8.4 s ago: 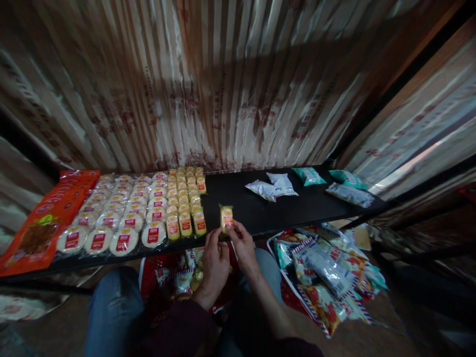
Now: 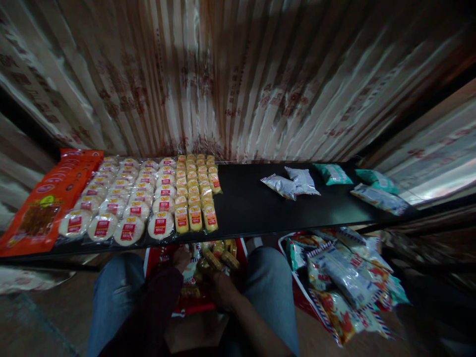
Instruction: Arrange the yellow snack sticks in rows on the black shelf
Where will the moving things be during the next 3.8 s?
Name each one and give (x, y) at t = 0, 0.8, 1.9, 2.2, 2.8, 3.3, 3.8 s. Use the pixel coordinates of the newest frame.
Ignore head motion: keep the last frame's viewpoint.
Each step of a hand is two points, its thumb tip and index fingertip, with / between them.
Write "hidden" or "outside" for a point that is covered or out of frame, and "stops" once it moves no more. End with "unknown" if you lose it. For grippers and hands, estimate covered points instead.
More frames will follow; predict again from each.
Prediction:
left hand: (195, 246)/(191, 242) (197, 266)/(199, 266) (191, 279)/(188, 260) (186, 281)/(189, 266) (171, 255)/(169, 252) (174, 262)/(179, 254) (197, 274)/(200, 274)
right hand: (205, 284)/(196, 277) (203, 277)/(205, 257) (205, 285)/(208, 272) (199, 299)/(194, 282) (206, 291)/(205, 282) (205, 287)/(207, 277) (205, 288)/(203, 274)

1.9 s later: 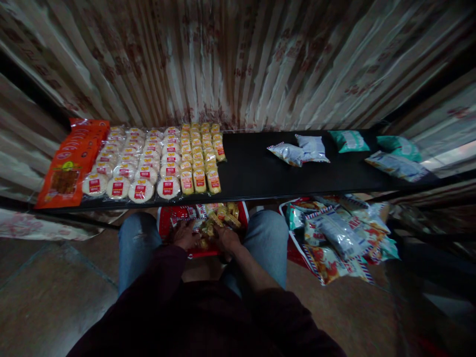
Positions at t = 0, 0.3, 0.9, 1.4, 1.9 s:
left hand: (199, 235)/(196, 222) (195, 236)/(197, 226) (182, 216)/(179, 214) (184, 221)/(188, 215) (204, 232)/(207, 232)
right hand: (211, 239)/(214, 231) (206, 248)/(202, 237) (212, 244)/(211, 238) (211, 241)/(213, 234) (211, 241)/(209, 232)

